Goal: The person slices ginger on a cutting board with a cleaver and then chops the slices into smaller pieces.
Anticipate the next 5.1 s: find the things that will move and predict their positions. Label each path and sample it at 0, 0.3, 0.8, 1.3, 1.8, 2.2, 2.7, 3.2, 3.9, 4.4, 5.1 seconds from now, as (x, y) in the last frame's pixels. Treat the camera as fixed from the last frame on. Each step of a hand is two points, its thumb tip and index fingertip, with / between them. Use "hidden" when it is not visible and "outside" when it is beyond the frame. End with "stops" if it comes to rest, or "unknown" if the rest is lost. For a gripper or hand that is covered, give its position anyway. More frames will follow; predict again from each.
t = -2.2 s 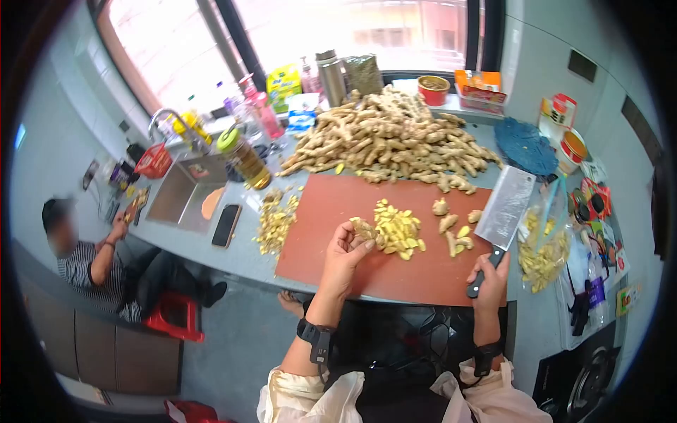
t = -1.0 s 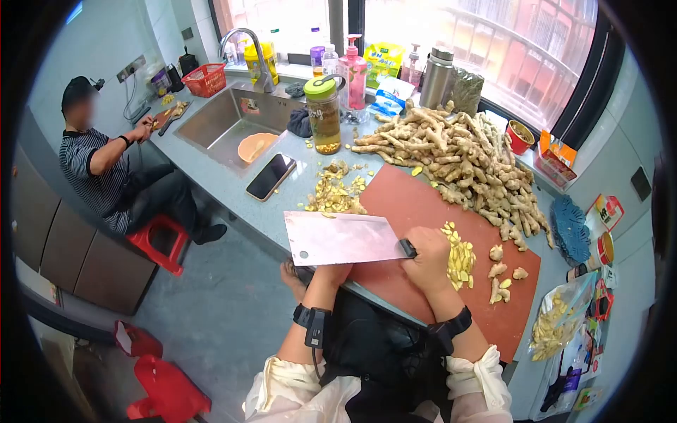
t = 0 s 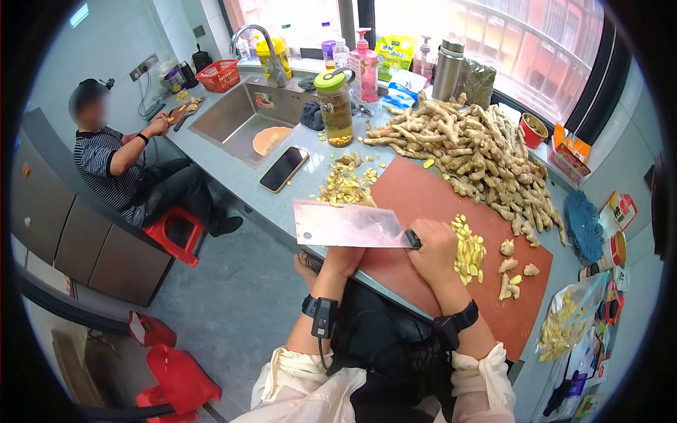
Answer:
steel cleaver with black handle: (355, 227) (356, 228) (365, 215) (358, 223) (362, 221) (360, 223) (355, 224) (355, 222) (356, 226) (348, 237) (349, 234)
left hand: (352, 217)/(362, 205) (350, 216)/(364, 206) (356, 217)/(366, 205) (349, 214)/(363, 206) (354, 216)/(364, 204) (347, 216)/(363, 206) (340, 218)/(358, 207) (340, 215)/(360, 205) (334, 214)/(350, 202) (332, 219)/(351, 207) (341, 220)/(355, 211)
right hand: (407, 235)/(415, 237) (407, 237)/(414, 236) (414, 232)/(417, 231) (408, 236)/(412, 236) (411, 232)/(415, 233) (405, 235)/(410, 235) (408, 232)/(410, 232) (408, 237)/(405, 229) (404, 238)/(401, 225) (402, 244)/(395, 234) (403, 243)/(397, 231)

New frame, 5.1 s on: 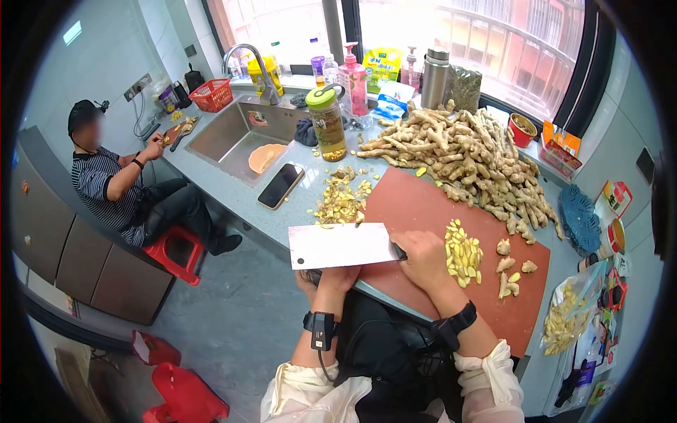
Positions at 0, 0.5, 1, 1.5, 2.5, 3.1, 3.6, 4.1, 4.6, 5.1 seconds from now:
steel cleaver with black handle: (347, 245) (348, 242) (349, 239) (348, 235) (349, 237) (350, 240) (348, 245) (347, 241) (356, 226) (349, 242)
left hand: (338, 232)/(352, 223) (345, 234)/(352, 225) (348, 234)/(351, 224) (351, 229)/(352, 220) (347, 233)/(351, 223) (349, 232)/(353, 224) (340, 233)/(353, 225) (342, 233)/(352, 227) (345, 243)/(352, 232) (352, 235)/(354, 224)

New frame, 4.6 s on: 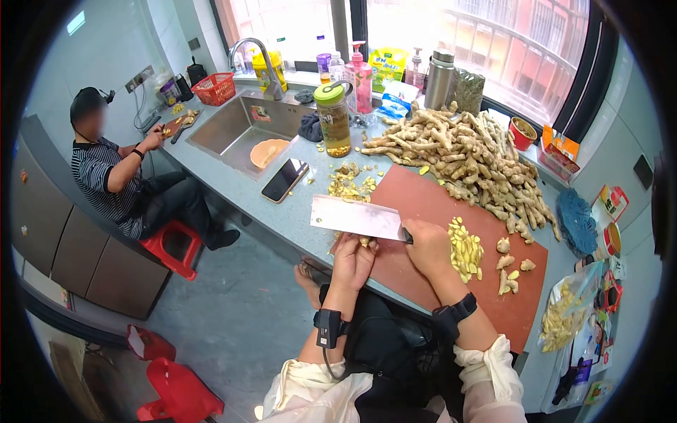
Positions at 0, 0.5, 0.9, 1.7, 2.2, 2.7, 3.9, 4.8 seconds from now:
steel cleaver with black handle: (362, 220) (355, 236) (365, 219) (362, 227) (368, 219) (357, 234) stops
left hand: (351, 237)/(358, 226) (357, 229)/(359, 219) (360, 231)/(360, 220) (363, 233)/(359, 220) (363, 234)/(357, 219) (358, 231)/(357, 221) (358, 232)/(360, 218) (366, 234)/(361, 217)

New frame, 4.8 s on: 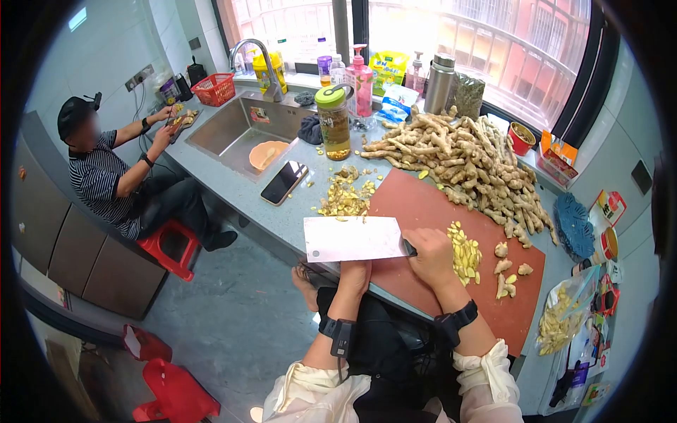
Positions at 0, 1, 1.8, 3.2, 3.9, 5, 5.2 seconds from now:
steel cleaver with black handle: (360, 239) (363, 222) (369, 253) (338, 259) (345, 248) (358, 230) (373, 225)
left hand: (366, 238)/(360, 220) (338, 243)/(336, 233) (367, 253)/(366, 239) (326, 247)/(327, 237) (322, 246)/(331, 240) (316, 251)/(330, 240) (315, 244)/(331, 234)
right hand: (412, 246)/(404, 236) (412, 237)/(407, 229) (419, 279)/(415, 264) (394, 280)/(386, 261) (393, 271)/(388, 255) (399, 259)/(397, 244) (402, 260)/(404, 249)

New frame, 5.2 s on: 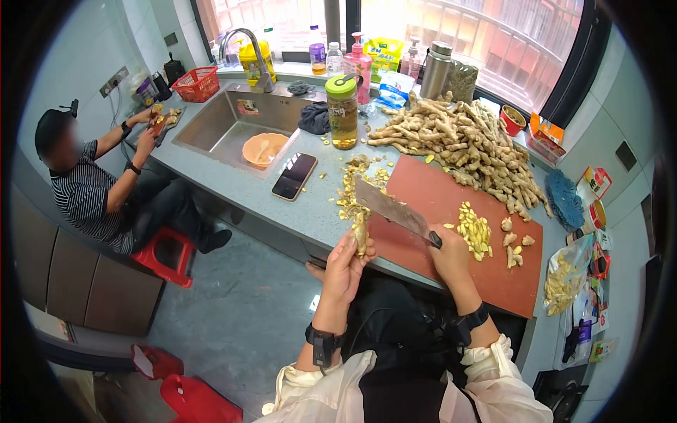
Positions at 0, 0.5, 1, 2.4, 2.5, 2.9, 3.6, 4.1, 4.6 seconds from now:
steel cleaver with black handle: (397, 213) (402, 217) (369, 245) (401, 207) (418, 210) (402, 233) (419, 177) (455, 208) (468, 216)
knobby piece of ginger: (361, 235) (367, 230) hidden (352, 234) (349, 233) (325, 234) (366, 228) (416, 236) (418, 236)
left hand: (351, 238)/(362, 226) (365, 238)/(368, 223) (361, 251)/(360, 239) (348, 240)/(355, 235) (344, 239)/(349, 232) (320, 242)/(324, 231) (365, 235)/(365, 221) (411, 248)/(411, 218) (410, 224)/(409, 204)
right hand: (427, 242)/(428, 232) (431, 251)/(432, 241) (411, 263)/(412, 254) (426, 239)/(428, 231) (435, 232)/(438, 226) (441, 235)/(441, 227) (434, 209)/(431, 213) (468, 244)/(456, 248) (484, 253)/(466, 260)

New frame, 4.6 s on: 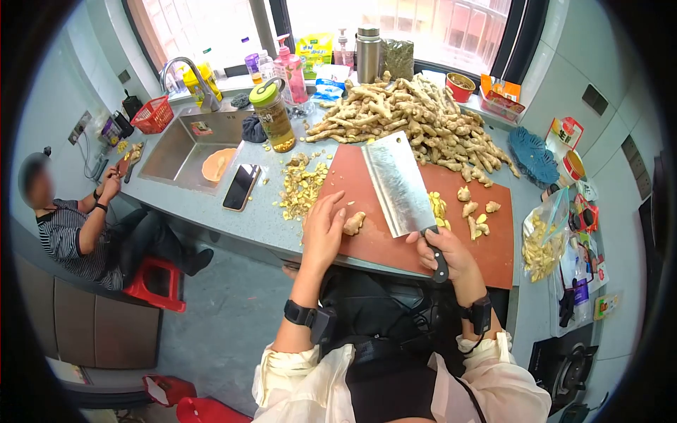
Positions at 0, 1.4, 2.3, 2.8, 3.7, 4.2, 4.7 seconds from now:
steel cleaver with black handle: (403, 194) (444, 203) (445, 204) (441, 204) (391, 207) (376, 208) (372, 206)
knobby piece of ginger: (354, 223) (356, 222) (368, 221) stops
left hand: (343, 213)/(340, 193) (345, 226)/(339, 219) (363, 231)/(358, 215) (365, 229)/(366, 219) stops
right hand: (428, 229)/(410, 240) (460, 235)/(442, 240) (460, 236)/(442, 240) (458, 239)/(440, 242) (415, 244)/(421, 248) (403, 242)/(416, 239) (401, 238)/(403, 215)

